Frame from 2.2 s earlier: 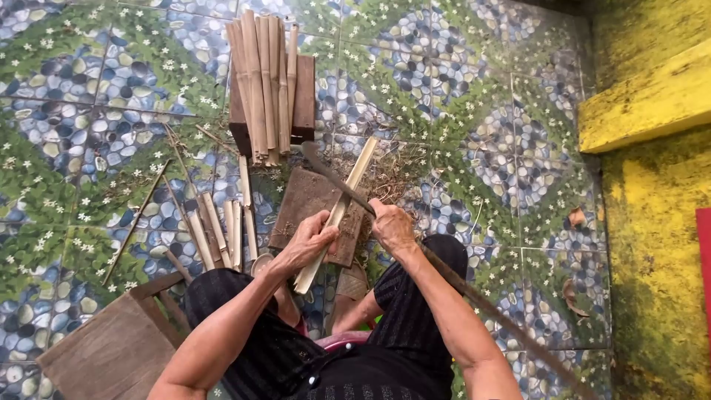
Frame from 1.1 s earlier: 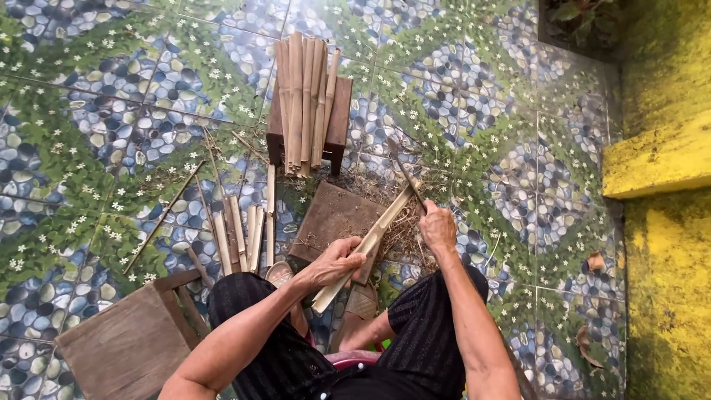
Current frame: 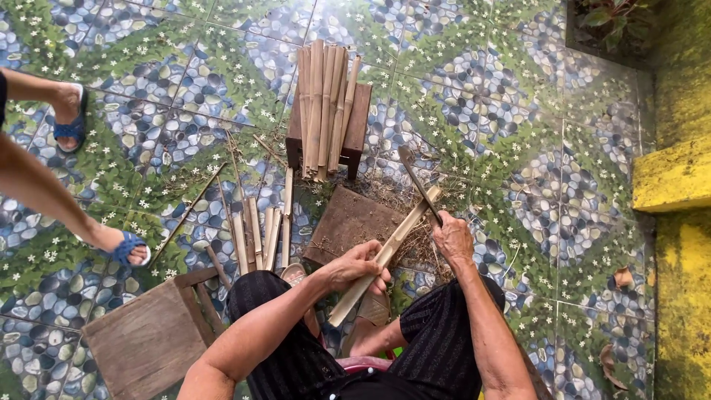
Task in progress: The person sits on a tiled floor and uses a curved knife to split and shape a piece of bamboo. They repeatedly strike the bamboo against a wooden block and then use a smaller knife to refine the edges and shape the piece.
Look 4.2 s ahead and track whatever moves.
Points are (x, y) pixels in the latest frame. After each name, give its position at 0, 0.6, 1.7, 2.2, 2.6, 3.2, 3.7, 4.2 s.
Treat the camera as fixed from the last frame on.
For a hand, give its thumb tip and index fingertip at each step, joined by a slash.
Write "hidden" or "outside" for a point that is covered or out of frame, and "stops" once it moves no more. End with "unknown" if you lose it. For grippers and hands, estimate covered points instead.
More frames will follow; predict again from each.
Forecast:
flat split bamboo strip: (386, 254) (374, 251) (361, 257) (365, 245) (365, 245) (363, 254) stops
long-handled curved knife: (472, 274) (482, 276) (465, 303) (470, 311) (463, 312) (475, 312) (470, 318) (473, 324)
left hand: (383, 270)/(386, 260) (380, 246)/(378, 256) (364, 256)/(363, 265) (366, 245)/(365, 255) (366, 245)/(366, 254) (366, 256)/(364, 263) (372, 249)/(370, 255) (371, 255)/(370, 260)
right hand: (433, 220)/(434, 227) (443, 225)/(442, 223) (426, 227)/(424, 235) (397, 245)/(404, 247) (396, 250)/(399, 252) (415, 227)/(415, 236) (403, 242)/(401, 253) (401, 252)/(402, 256)

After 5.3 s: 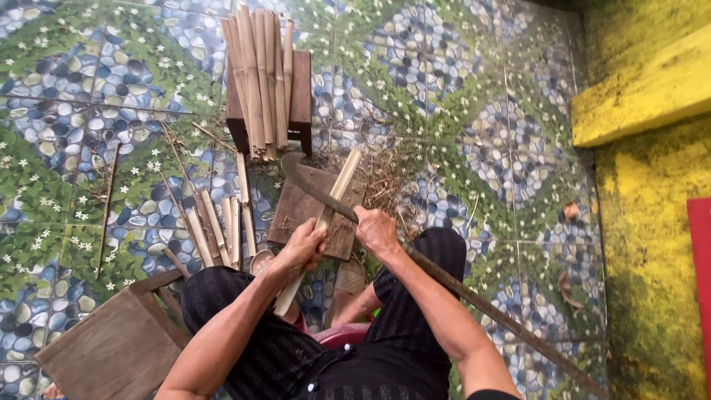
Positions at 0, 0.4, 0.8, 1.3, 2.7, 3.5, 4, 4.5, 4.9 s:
flat split bamboo strip: (320, 229) (323, 233) (316, 213) (320, 209) (319, 214) (323, 220) stops
long-handled curved knife: (438, 272) (432, 264) (422, 271) (422, 271) (424, 275) (433, 276) (437, 274) (425, 281) (424, 283)
left hand: (325, 229)/(324, 234) (327, 232)/(327, 235) (321, 208)/(323, 221) (325, 205)/(325, 218) (329, 216)/(329, 223) (329, 211)/(330, 225) (329, 219)/(329, 233) (328, 211)/(331, 230) (329, 212)/(328, 230)
right hand: (360, 219)/(356, 225) (379, 201)/(373, 204) (334, 246)/(348, 235) (370, 87)/(346, 86) (336, 232)/(346, 216) (341, 220)/(351, 218) (345, 212)/(354, 211) (338, 222)/(351, 207) (300, 53)/outside

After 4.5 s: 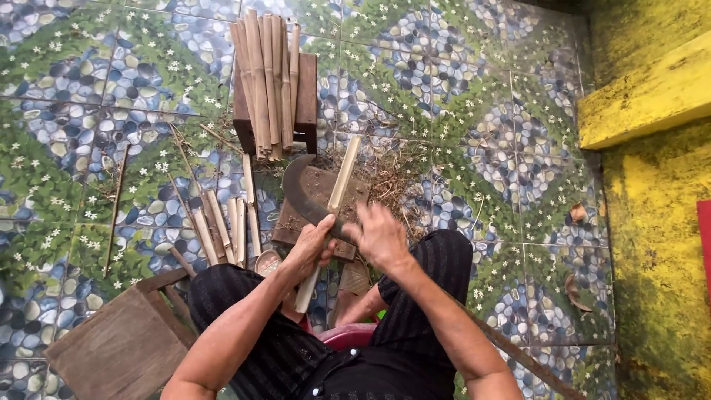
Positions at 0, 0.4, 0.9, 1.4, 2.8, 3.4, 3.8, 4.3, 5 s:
flat split bamboo strip: (329, 223) (328, 224) (331, 220) (333, 229) (330, 235) (335, 233) (336, 233) (332, 240) (330, 240)
long-handled curved knife: (431, 283) (429, 286) (426, 283) (437, 281) (452, 278) (436, 265) (435, 275) (442, 268) (450, 272)
left hand: (333, 214)/(336, 233) (334, 214)/(333, 232) (334, 216)/(337, 235) (340, 229)/(340, 240) (336, 233)/(336, 238) stops
right hand: (343, 225)/(355, 210) (305, 57)/outside (337, 232)/(347, 213) (356, 226)/(356, 219) (362, 222)/(357, 225) (364, 221)/(365, 217) (379, 212)/(371, 204) (389, 194)/(388, 199) (388, 187)/(386, 193)

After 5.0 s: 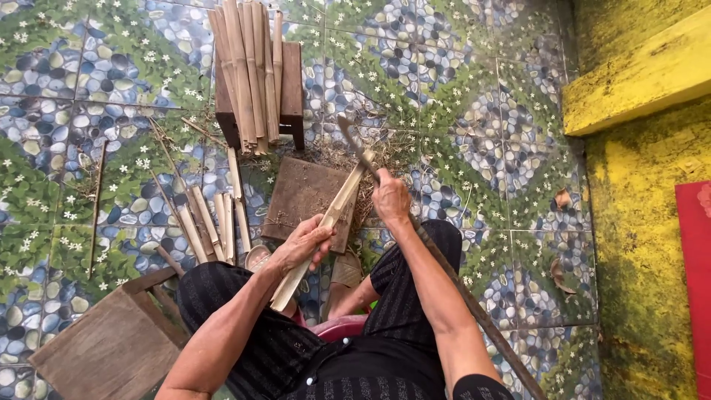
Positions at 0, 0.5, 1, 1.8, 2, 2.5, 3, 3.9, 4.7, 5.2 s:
long-handled curved knife: (441, 261) (444, 254) (437, 251) (454, 256) (458, 260) (444, 244) (451, 233) (441, 261) (437, 265) (425, 274)
left hand: (332, 228)/(330, 234) (331, 234)/(330, 239) (331, 233)/(331, 235) (327, 241)/(325, 238) (329, 243)/(328, 237) (329, 232)/(326, 232) (329, 235)/(326, 235) (324, 223)/(318, 225) (317, 238)/(317, 227) (326, 224)/(320, 223)
right hand: (377, 179)/(376, 184) (378, 180)/(377, 181) (372, 192)/(364, 190) (383, 180)/(377, 184) (388, 181)/(383, 179) (369, 192)/(364, 192) (367, 173)/(367, 179) (376, 182)/(372, 192) (385, 184)/(381, 188) (351, 210)/(353, 218)

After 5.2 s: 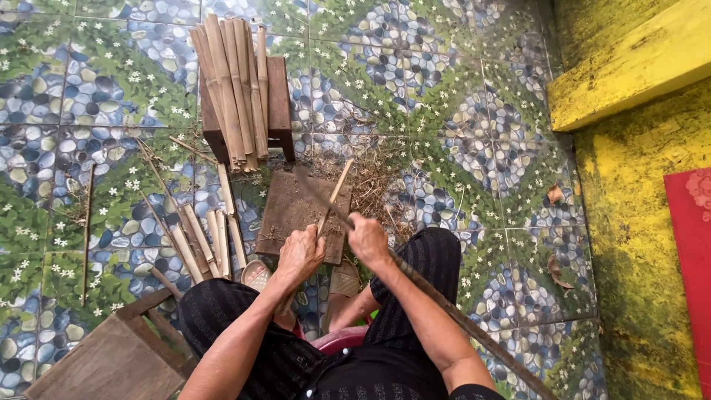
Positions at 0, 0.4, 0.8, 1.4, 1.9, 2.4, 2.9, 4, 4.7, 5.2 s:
flat split bamboo strip: (317, 237) (316, 243) (317, 255) (313, 243) (310, 255) (310, 261) (311, 240) stops
long-handled curved knife: (422, 284) (424, 287) (423, 269) (426, 290) (441, 293) (436, 288) (425, 292) (444, 293) (427, 295) (428, 288)
left hand: (320, 239)/(315, 238) (319, 247)/(316, 251) (323, 258)/(322, 263) (317, 245)/(318, 254) (314, 258)/(312, 267) (314, 266)/(312, 273) (316, 243)/(319, 246) stops
right hand: (345, 224)/(347, 231) (349, 232)/(345, 233) (366, 198)/(370, 204) (342, 238)/(343, 230) (355, 221)/(353, 216) (369, 205)/(367, 205) (347, 238)/(340, 231) (349, 215)/(344, 212) (342, 236)/(336, 235) (345, 229)/(338, 229)

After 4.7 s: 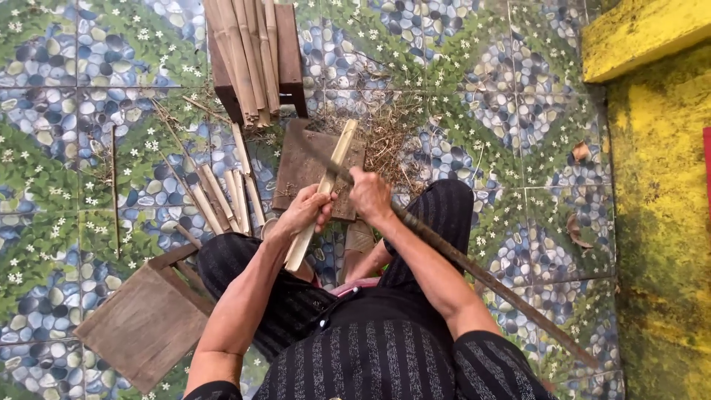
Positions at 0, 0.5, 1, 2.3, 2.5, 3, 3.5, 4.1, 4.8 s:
long-handled curved knife: (439, 244) (440, 238) (452, 238) (443, 236) (450, 234) (436, 234) (448, 236) (429, 239) (435, 241)
left hand: (328, 197)/(331, 198) (330, 197)/(333, 197) (330, 202)/(333, 204) (334, 193)/(338, 194) (335, 208)/(339, 209) (333, 180)/(337, 184) (335, 201)/(336, 208) (331, 184)/(337, 195) (340, 190)/(340, 188)
right hand: (355, 187)/(349, 186) (359, 180)/(351, 181) (372, 167)/(368, 171) (359, 180)/(357, 187) (385, 158)/(378, 161) (366, 172)/(368, 180) (393, 150)/(393, 152) (363, 192)/(357, 189) (358, 188)/(359, 190)

